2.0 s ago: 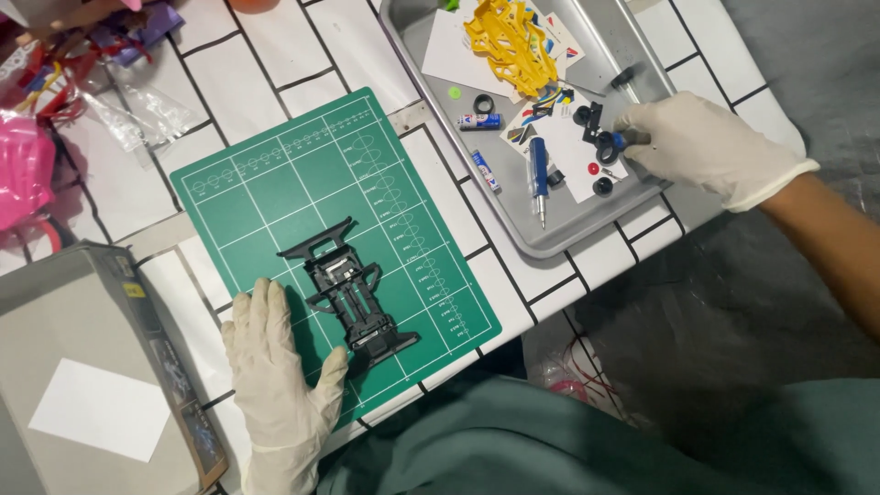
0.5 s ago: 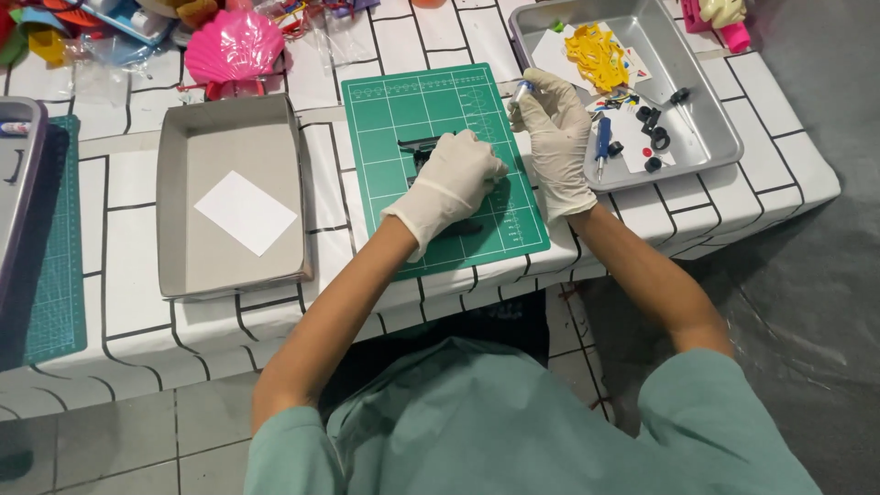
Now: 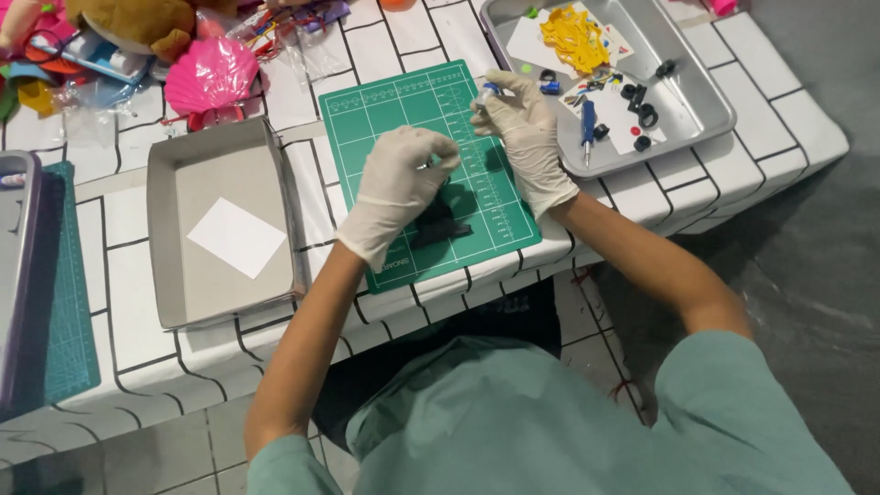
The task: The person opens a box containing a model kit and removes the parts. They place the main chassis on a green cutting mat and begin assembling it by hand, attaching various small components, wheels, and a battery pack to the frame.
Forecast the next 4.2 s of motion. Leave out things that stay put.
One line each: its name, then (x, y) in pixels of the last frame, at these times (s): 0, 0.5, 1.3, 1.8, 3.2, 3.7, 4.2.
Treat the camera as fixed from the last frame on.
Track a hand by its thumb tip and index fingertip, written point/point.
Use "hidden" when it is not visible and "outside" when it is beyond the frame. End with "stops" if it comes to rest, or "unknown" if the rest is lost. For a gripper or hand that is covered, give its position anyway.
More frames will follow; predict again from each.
small silver and blue motor: (487, 95) (421, 125) (416, 135) (417, 139) (416, 144) stops
left hand: (460, 159)/(457, 159) (414, 161)/(408, 142) (415, 161)/(412, 146) (418, 165)/(410, 144) (416, 170)/(411, 162) (420, 171)/(411, 147) (414, 169)/(406, 150)
right hand: (484, 98)/(488, 76) (421, 131)/(423, 104) (413, 144)/(416, 116) (414, 150)/(416, 119) (416, 145)/(412, 125) (415, 148)/(411, 129) (410, 153)/(408, 134)

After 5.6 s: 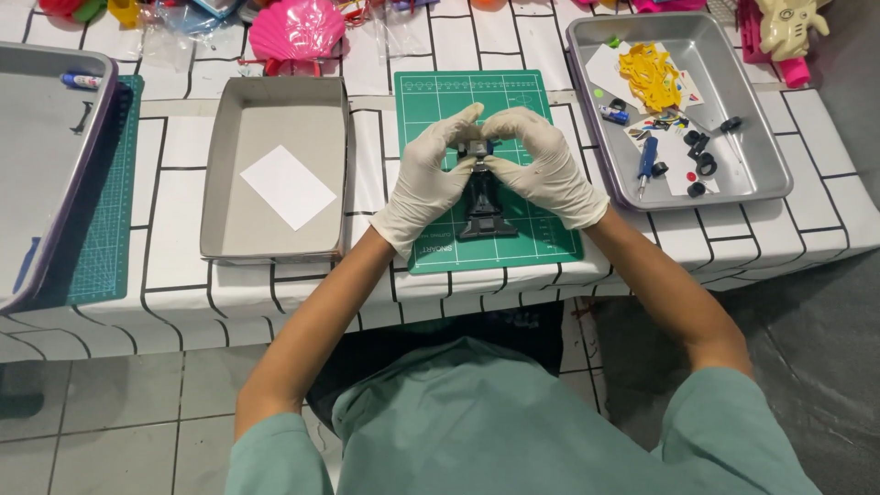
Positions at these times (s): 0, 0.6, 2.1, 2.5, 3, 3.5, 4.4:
left hand: (478, 156)/(478, 104) (482, 178)/(463, 103) (489, 196)/(452, 128) (483, 198)/(453, 131) (484, 201)/(455, 126) (490, 182)/(441, 114) (476, 154)/(446, 112)
right hand: (474, 156)/(478, 128) (478, 153)/(473, 145) (471, 166)/(477, 158) (473, 166)/(481, 175) (490, 164)/(481, 159) (664, 110)/(648, 103) (707, 119)/(693, 114)

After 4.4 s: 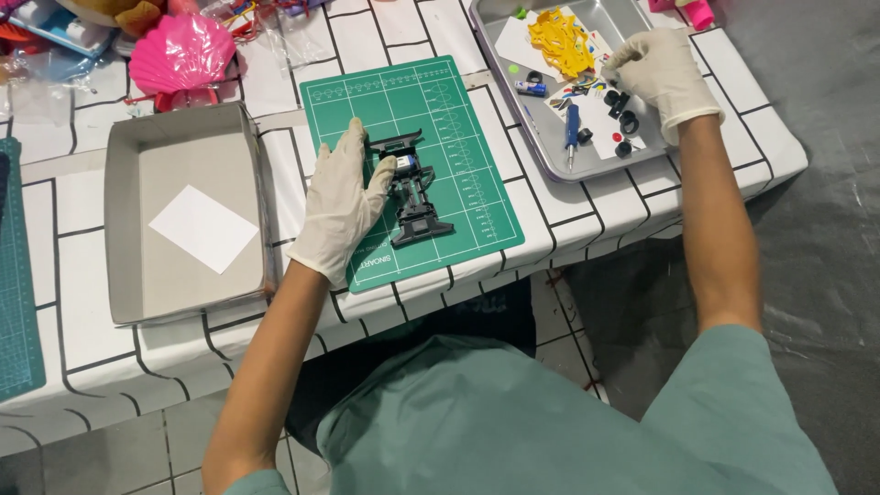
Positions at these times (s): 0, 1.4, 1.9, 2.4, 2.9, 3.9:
black model car chassis: (408, 188) (419, 185) (409, 188) (382, 207) stops
small black plastic part: hidden hidden (604, 101) (413, 161) (409, 164) (404, 156)
left hand: (392, 157)/(354, 119) (395, 160)/(357, 119) (396, 158)/(353, 118) (415, 171)/(413, 141) (408, 170)/(408, 165) (403, 160)/(405, 151)
right hand: (620, 77)/(606, 74) (637, 140)/(622, 134) (605, 101)/(605, 97) (413, 166)/(402, 143) (408, 167)/(394, 144) (404, 157)/(399, 147)

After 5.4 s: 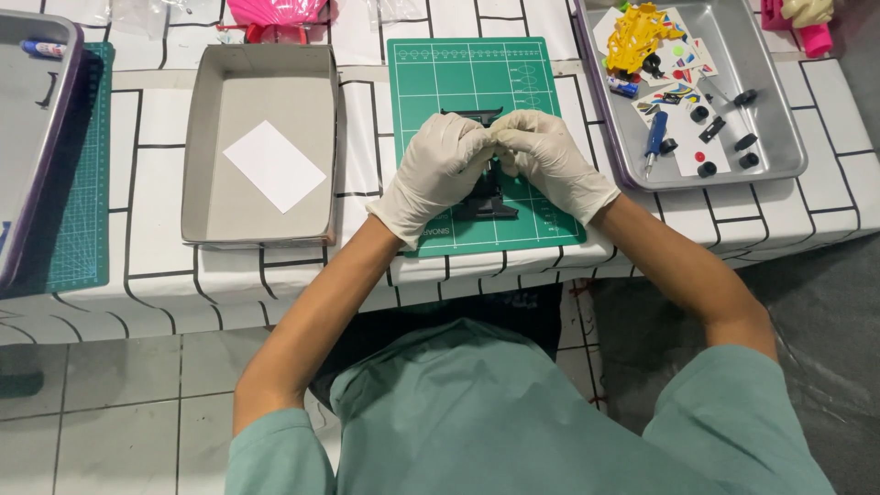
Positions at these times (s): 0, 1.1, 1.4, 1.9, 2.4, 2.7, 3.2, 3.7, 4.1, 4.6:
black model car chassis: (484, 179) (484, 179) (484, 179) (479, 162) stops
small black plastic part: hidden hidden (494, 161) (487, 185) (490, 188) stops
left hand: (492, 140)/(492, 142) (487, 137)/(490, 140) (488, 165)/(492, 164) (473, 194)/(480, 186) (478, 193)/(483, 187) (476, 191)/(483, 186) (483, 189)/(489, 182) stops
right hand: (491, 137)/(489, 133) (494, 137)/(489, 135) (494, 161)/(490, 146) (490, 187)/(482, 174) (497, 186)/(483, 158) (498, 187)/(486, 159) (501, 185)/(488, 158) (499, 188)/(489, 164) (495, 184)/(485, 173) (503, 176)/(491, 163)

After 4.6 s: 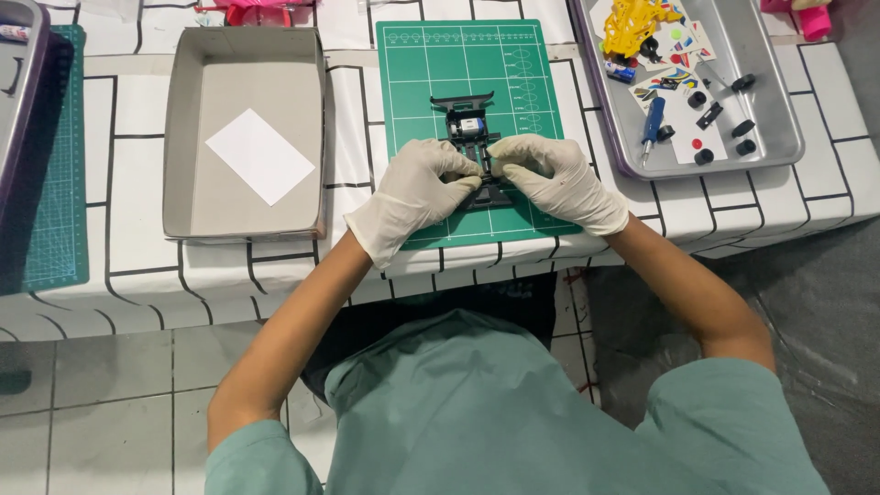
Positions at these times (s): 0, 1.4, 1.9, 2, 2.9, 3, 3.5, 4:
blue and white AA battery: (620, 71) (620, 71) (620, 71) (620, 71) (620, 71) (622, 67) (628, 50) (490, 134)
left hand: (482, 182)/(487, 170) (473, 177)/(479, 175) (470, 172)/(475, 172) (470, 172)/(475, 174) (475, 171)/(475, 167) (459, 158)/(440, 180) (461, 149)/(462, 167) (494, 190)/(463, 150)
right hand: (499, 165)/(487, 152) (499, 166)/(490, 166) (497, 163)/(488, 161) (499, 164)/(488, 163) (557, 112)/(544, 108) (610, 79)/(596, 66) (643, 57)/(633, 23) (479, 129)/(475, 98)

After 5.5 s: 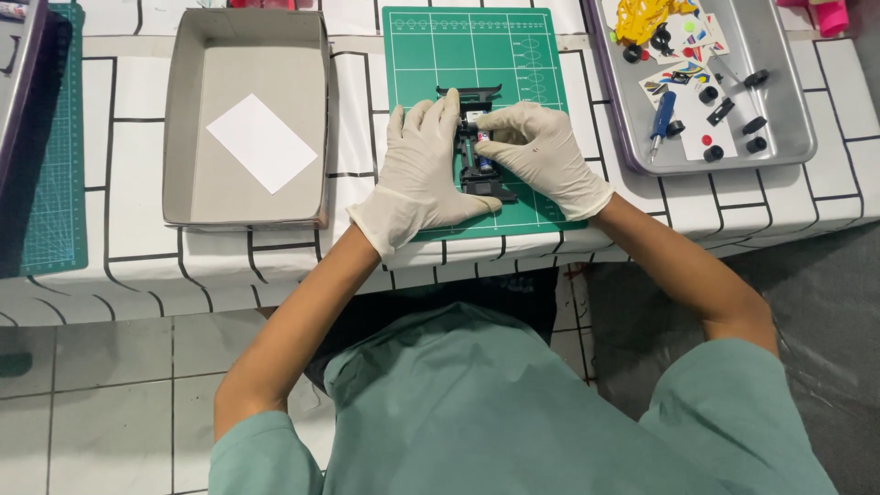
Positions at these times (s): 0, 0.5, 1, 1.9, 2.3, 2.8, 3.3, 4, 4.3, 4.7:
black model car chassis: (476, 146) (475, 148) (478, 142) (480, 144) (477, 144) (477, 144) (473, 146) (472, 140) (459, 147) (455, 140)
blue and white AA battery: hidden hidden hidden hidden (652, 139) (502, 139) (469, 153) (468, 133) (461, 137) (461, 137)
left hand: (504, 206)/(453, 92) (505, 204)/(452, 91) (504, 206)/(454, 90) (509, 207)/(449, 87) (508, 206)/(446, 86) (505, 207)/(452, 92) (495, 203)/(456, 92) (484, 158)/(420, 62) (446, 138)/(389, 51) (452, 131)/(436, 112)
right hand: (476, 147)/(477, 125) (485, 137)/(473, 122) (505, 123)/(489, 108) (638, 96)/(621, 88) (644, 106)/(615, 102) (495, 123)/(487, 119) (474, 166)/(460, 145) (458, 142)/(499, 113) (498, 145)/(439, 117) (478, 132)/(467, 103)

